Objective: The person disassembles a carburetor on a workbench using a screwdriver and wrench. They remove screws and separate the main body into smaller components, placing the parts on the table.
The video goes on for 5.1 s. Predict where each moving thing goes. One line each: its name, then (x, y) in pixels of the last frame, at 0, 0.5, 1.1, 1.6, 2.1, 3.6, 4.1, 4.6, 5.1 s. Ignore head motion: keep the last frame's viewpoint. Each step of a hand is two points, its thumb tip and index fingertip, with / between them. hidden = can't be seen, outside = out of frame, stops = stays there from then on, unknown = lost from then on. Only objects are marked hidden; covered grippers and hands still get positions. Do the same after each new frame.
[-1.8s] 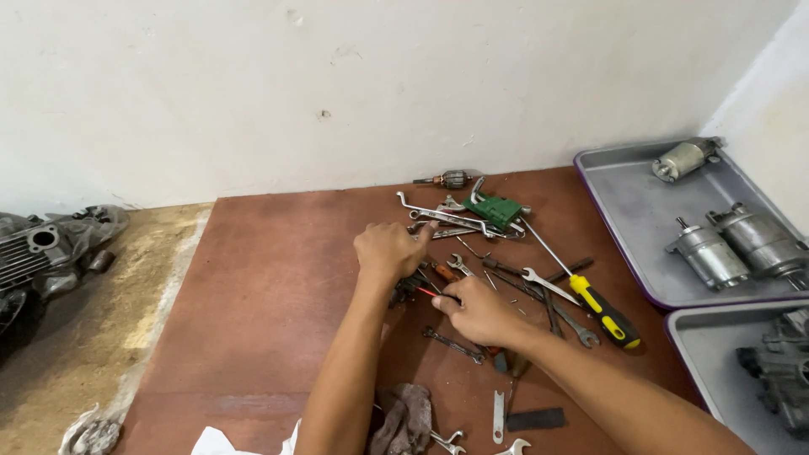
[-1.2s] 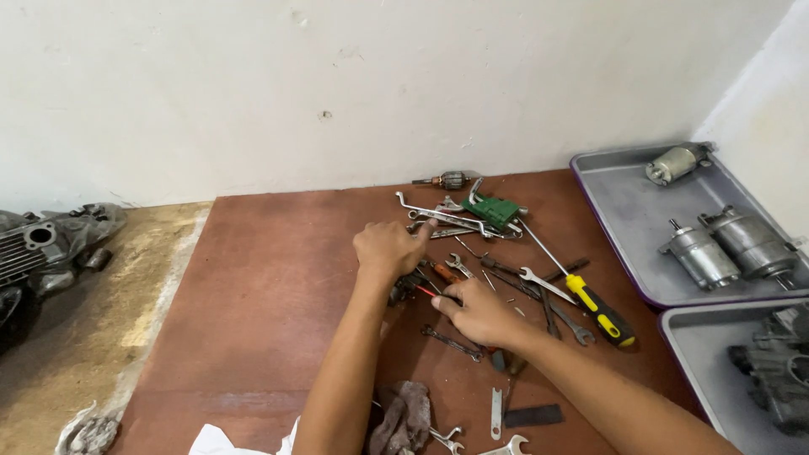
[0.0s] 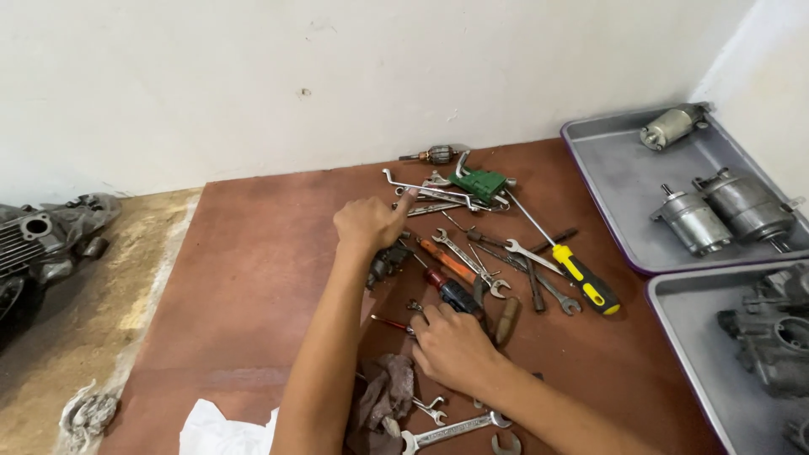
gray metal carburetor: (387, 259) (366, 250) (358, 255) (353, 254) (344, 252) (337, 256) (346, 259) (368, 258) (374, 256)
left hand: (413, 190)/(377, 237) (367, 176)/(353, 206) (351, 184)/(361, 198) (343, 187)/(354, 191) (313, 189)/(357, 213) (331, 228)/(353, 218) (337, 203)/(344, 213) (351, 192)/(356, 205) (368, 188)/(360, 212)

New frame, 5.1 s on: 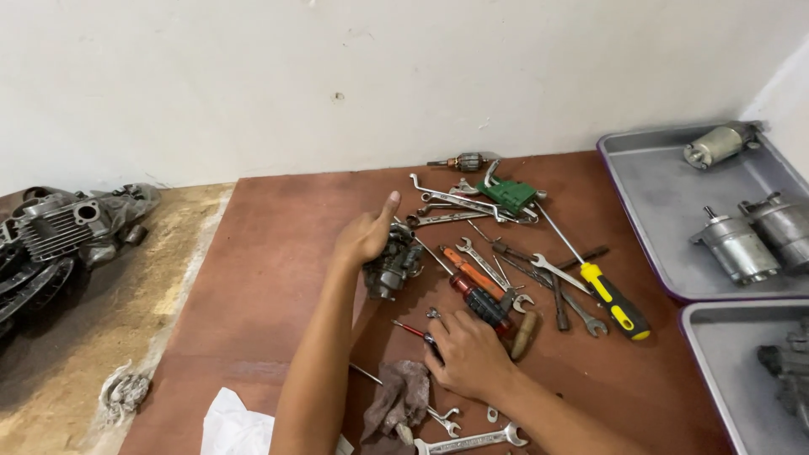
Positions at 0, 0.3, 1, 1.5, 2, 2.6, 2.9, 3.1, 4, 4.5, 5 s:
gray metal carburetor: (394, 260) (393, 261) (391, 267) (374, 267) stops
large screwdriver with red and black handle: (464, 284) (464, 284) (464, 284) (459, 280) (462, 286) (457, 272) (446, 258) (444, 248) (467, 247) (474, 201) (389, 192)
left hand: (393, 194)/(383, 216) (387, 193)/(378, 215) (374, 208)/(372, 236) (325, 221)/(347, 233) (297, 230)/(365, 231) (353, 246)/(364, 235) (345, 242)/(368, 241) (346, 241)/(363, 249) (344, 239)/(359, 252) (350, 238)/(356, 250) (346, 245)/(356, 245)
right hand: (430, 343)/(435, 328) (429, 342)/(435, 327) (426, 344)/(436, 322) (454, 297)/(466, 285) (466, 307)/(482, 283) (468, 292)/(479, 268) (465, 261)/(485, 239) (471, 233)/(493, 207) (520, 211)/(547, 198) (516, 145)/(533, 133) (408, 127)/(424, 132)

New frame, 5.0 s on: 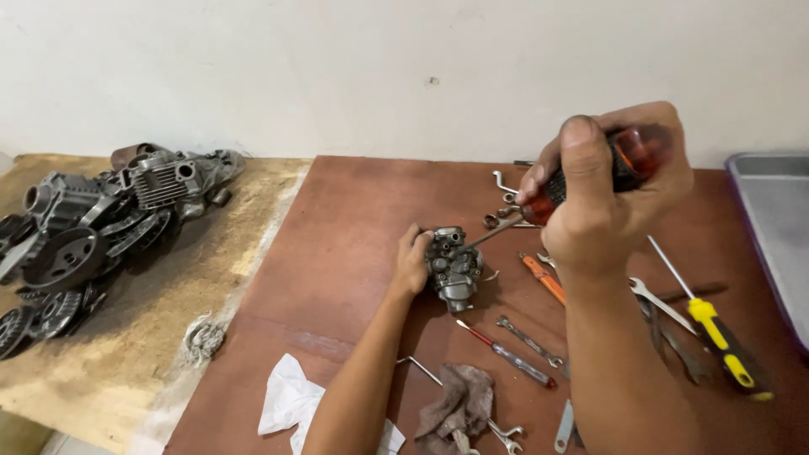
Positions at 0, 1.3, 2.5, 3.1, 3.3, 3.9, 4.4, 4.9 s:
large screwdriver with red and black handle: (550, 200) (503, 187) (494, 136) (506, 149) (508, 149) (504, 155) (518, 157) (571, 164)
left hand: (428, 236)/(436, 236) (424, 238)/(432, 239) (429, 236)/(432, 241) (431, 235)/(433, 243) (431, 235)/(435, 242) (431, 236)/(436, 242) (447, 244)/(445, 239) (444, 240)/(441, 239)
right hand: (577, 124)/(594, 132) (566, 154)/(573, 63) (490, 157)/(485, 172) (496, 169)/(481, 170) (489, 172)/(479, 168) (497, 177)/(467, 169) (508, 175)/(477, 169) (560, 184)/(527, 179)

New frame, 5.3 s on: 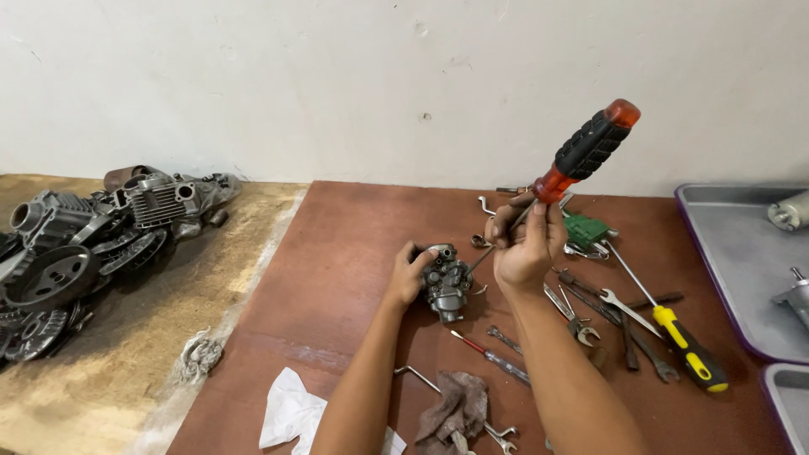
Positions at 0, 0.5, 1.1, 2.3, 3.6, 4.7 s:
gray metal carburetor: (446, 281) (447, 282) (446, 280) (444, 282) (479, 288) (508, 293)
large screwdriver with red and black handle: (554, 185) (548, 180) (546, 188) (545, 220) (573, 227) (652, 225)
left hand: (437, 254)/(435, 255) (437, 253)/(434, 255) (437, 253)/(434, 256) (434, 254)/(431, 257) (470, 254)/(468, 261) (494, 256)/(493, 253)
right hand: (544, 200)/(516, 199) (539, 199)/(542, 176) (552, 193)/(540, 163) (569, 180)/(635, 146) (631, 186)/(651, 174) (713, 174)/(734, 154)

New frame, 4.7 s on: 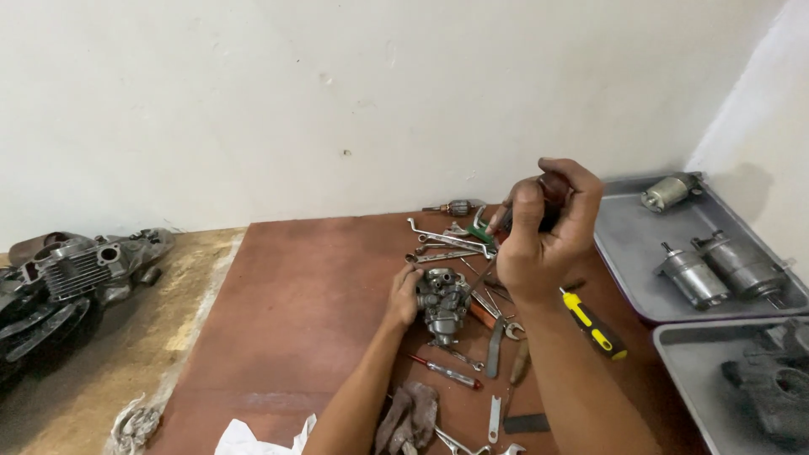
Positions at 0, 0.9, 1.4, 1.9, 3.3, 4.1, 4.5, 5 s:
large screwdriver with red and black handle: (503, 227) (526, 269) (538, 292) (516, 268) (523, 251) (534, 257) (529, 252) (530, 250)
right hand: (534, 182)/(547, 165) (585, 251)/(589, 218) (578, 251)/(578, 252) (565, 259)/(548, 202) (593, 259)/(594, 215) (619, 259)/(628, 216) (573, 258)/(607, 222) (601, 251)/(602, 217)

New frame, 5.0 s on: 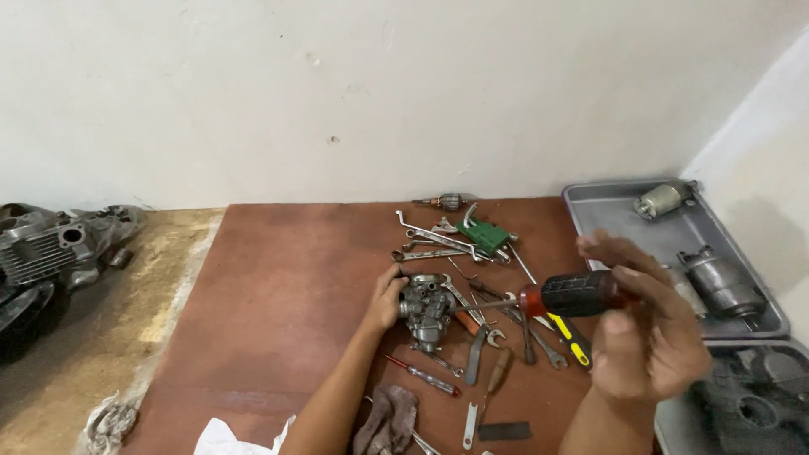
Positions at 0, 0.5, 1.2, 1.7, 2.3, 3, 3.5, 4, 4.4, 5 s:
large screwdriver with red and black handle: (535, 300) (532, 296) (528, 298) (527, 291) (529, 292) (529, 290) (532, 286) (532, 289) (538, 283) (544, 350)
right hand: (611, 312)/(617, 276) (597, 303)/(642, 268) (609, 318)/(624, 276) (596, 306)/(629, 257) (572, 297)/(633, 266) (573, 290)/(633, 265) (597, 287)/(631, 242) (581, 277)/(645, 251) (600, 282)/(653, 256) (599, 364)/(587, 339)

